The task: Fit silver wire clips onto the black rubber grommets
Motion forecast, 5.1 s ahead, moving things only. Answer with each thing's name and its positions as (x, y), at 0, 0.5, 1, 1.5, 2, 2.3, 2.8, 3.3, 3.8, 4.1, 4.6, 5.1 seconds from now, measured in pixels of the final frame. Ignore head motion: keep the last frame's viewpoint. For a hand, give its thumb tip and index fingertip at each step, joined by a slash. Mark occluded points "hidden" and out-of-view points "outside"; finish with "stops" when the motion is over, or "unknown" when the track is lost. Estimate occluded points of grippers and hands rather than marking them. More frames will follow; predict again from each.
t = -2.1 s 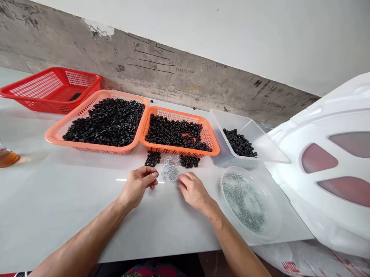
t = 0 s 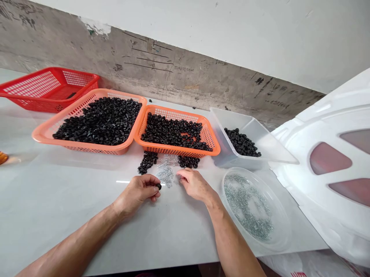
black rubber grommet: (158, 186) (160, 187) (160, 190) (162, 190) (164, 194) (166, 212) (165, 216) (165, 220) (163, 218) (164, 216) (160, 195) (161, 186)
silver wire clip: hidden hidden (176, 179) (166, 189) (165, 194) hidden hidden hidden hidden hidden hidden hidden
small black insert: hidden hidden hidden hidden hidden hidden hidden hidden hidden hidden (168, 170) (167, 185)
left hand: (160, 188)/(160, 185) (162, 189)/(162, 185) (163, 192)/(162, 188) (164, 192)/(164, 188) (164, 198)/(166, 192) (163, 216)/(170, 213) (158, 219)/(169, 217) (158, 225)/(168, 222) (158, 223)/(168, 219) (158, 221)/(168, 217) (163, 200)/(165, 195) (163, 188)/(164, 183)
right hand: (184, 179)/(178, 180) (183, 177)/(181, 181) (179, 179)/(178, 183) (171, 189)/(171, 195) (173, 187)/(175, 188) (182, 183)/(185, 186) (172, 177)/(169, 180) (148, 172)/(144, 173) (149, 171)/(146, 173) (148, 172)/(146, 174) (167, 173)/(162, 171) (170, 184)/(166, 184)

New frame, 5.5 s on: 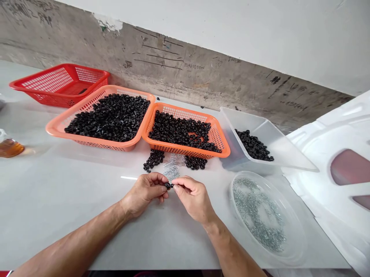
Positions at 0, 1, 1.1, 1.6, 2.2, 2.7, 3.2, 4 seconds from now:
black rubber grommet: (168, 186) (168, 191) (168, 192) (168, 193) (170, 194) (169, 189) (172, 186) hidden
small black insert: (172, 185) (172, 191) (171, 192) (171, 193) hidden hidden hidden hidden
left hand: (170, 187)/(169, 183) (164, 194)/(170, 196) (164, 195)/(170, 196) (164, 195)/(170, 196) (174, 201)/(179, 187) (175, 193)/(177, 176) (174, 191)/(176, 179) (168, 183)/(167, 175)
right hand: (176, 185)/(171, 184) (177, 191)/(175, 197) (176, 191)/(174, 197) (172, 195)/(171, 196) (172, 197)/(165, 193) (172, 193)/(166, 190) (177, 185)/(171, 187) (225, 158)/(220, 155)

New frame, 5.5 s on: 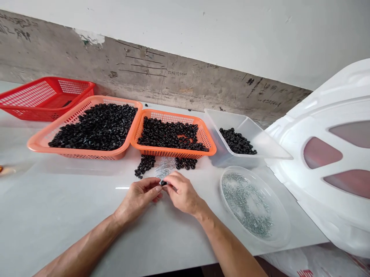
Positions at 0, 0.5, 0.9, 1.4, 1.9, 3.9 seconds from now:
black rubber grommet: (163, 183) (155, 184) (156, 185) (158, 188) (161, 190) hidden
left hand: (161, 186)/(163, 184) (155, 182)/(157, 181) (157, 183)/(158, 183) (160, 186)/(164, 185) (163, 189)/(168, 187) (178, 269)/(191, 263)
right hand: (168, 184)/(163, 182) (180, 179)/(172, 181) (175, 182)/(171, 186) (169, 184)/(163, 187) (167, 187)/(162, 188) (162, 196)/(164, 195)

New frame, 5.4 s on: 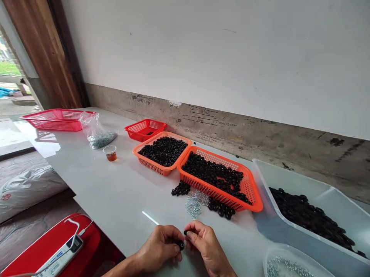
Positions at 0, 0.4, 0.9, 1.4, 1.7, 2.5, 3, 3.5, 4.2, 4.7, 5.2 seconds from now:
black rubber grommet: (180, 245) (175, 233) (175, 230) (172, 227) (173, 227) (175, 233) (174, 232) (175, 238) (174, 243) (173, 246) (172, 243)
small black insert: (186, 232) (186, 231) (190, 224) (178, 228) (176, 226) (177, 234) (178, 232) (178, 238) hidden hidden hidden
left hand: (181, 249)/(184, 243) (177, 235)/(179, 232) (176, 232)/(177, 227) (174, 229)/(174, 224) (174, 230)/(175, 223) (174, 239)/(176, 234) (175, 236)/(176, 230) (173, 243)/(180, 239) (171, 243)/(180, 245) (170, 246)/(181, 249) (170, 246)/(180, 238)
right hand: (186, 230)/(184, 232) (187, 230)/(186, 229) (192, 225)/(190, 223) (183, 231)/(180, 229) (182, 231)/(177, 227) (183, 235)/(179, 239) (184, 233)/(180, 238) (182, 238)/(179, 244) (176, 247)/(177, 244) (171, 251)/(165, 251) (167, 248)/(162, 245)

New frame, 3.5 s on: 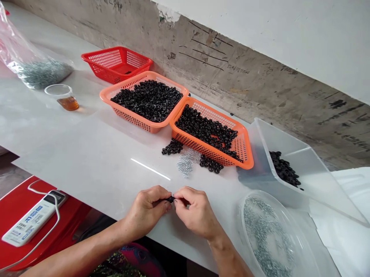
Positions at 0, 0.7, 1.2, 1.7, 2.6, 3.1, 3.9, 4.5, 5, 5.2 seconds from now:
black rubber grommet: (171, 199) (169, 203) (169, 208) (167, 206) hidden hidden hidden hidden hidden hidden
black rubber grommet: hidden hidden hidden hidden hidden hidden (201, 170) (168, 205) stops
left hand: (168, 203)/(175, 199) (166, 204)/(176, 205) (165, 207)/(178, 210) (165, 208)/(177, 201) (163, 206)/(169, 200) (163, 206)/(170, 202) (163, 206)/(171, 202) (166, 206)/(174, 203) (164, 205)/(170, 202) (164, 204)/(170, 202)
right hand: (178, 199)/(175, 204) (172, 206)/(172, 203) (167, 215)/(160, 212) (162, 213)/(156, 207) unknown

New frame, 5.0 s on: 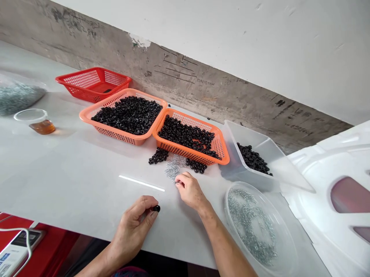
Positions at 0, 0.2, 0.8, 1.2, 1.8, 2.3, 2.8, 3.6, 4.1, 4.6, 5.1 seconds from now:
black rubber grommet: (156, 209) (157, 209) (156, 207) (158, 209) (157, 209) (155, 208) (151, 203) (150, 204) (150, 203) (152, 205) (150, 200)
left hand: (154, 211)/(160, 207) (155, 211)/(160, 207) (155, 208)/(159, 202) (156, 212)/(162, 209) (156, 211)/(159, 206) (155, 209)/(158, 203) (152, 206)/(153, 197) (150, 205)/(153, 199) (150, 205)/(153, 197) (152, 207)/(154, 198) (151, 203)/(151, 196)
right hand: (180, 184)/(176, 185) (179, 183)/(177, 186) (167, 202)/(165, 207) (163, 208)/(164, 212) (161, 204)/(164, 207) (171, 193)/(173, 197) (180, 183)/(174, 184) (153, 160)/(152, 164) (161, 198)/(160, 208) (158, 199)/(153, 196) (161, 197)/(155, 197)

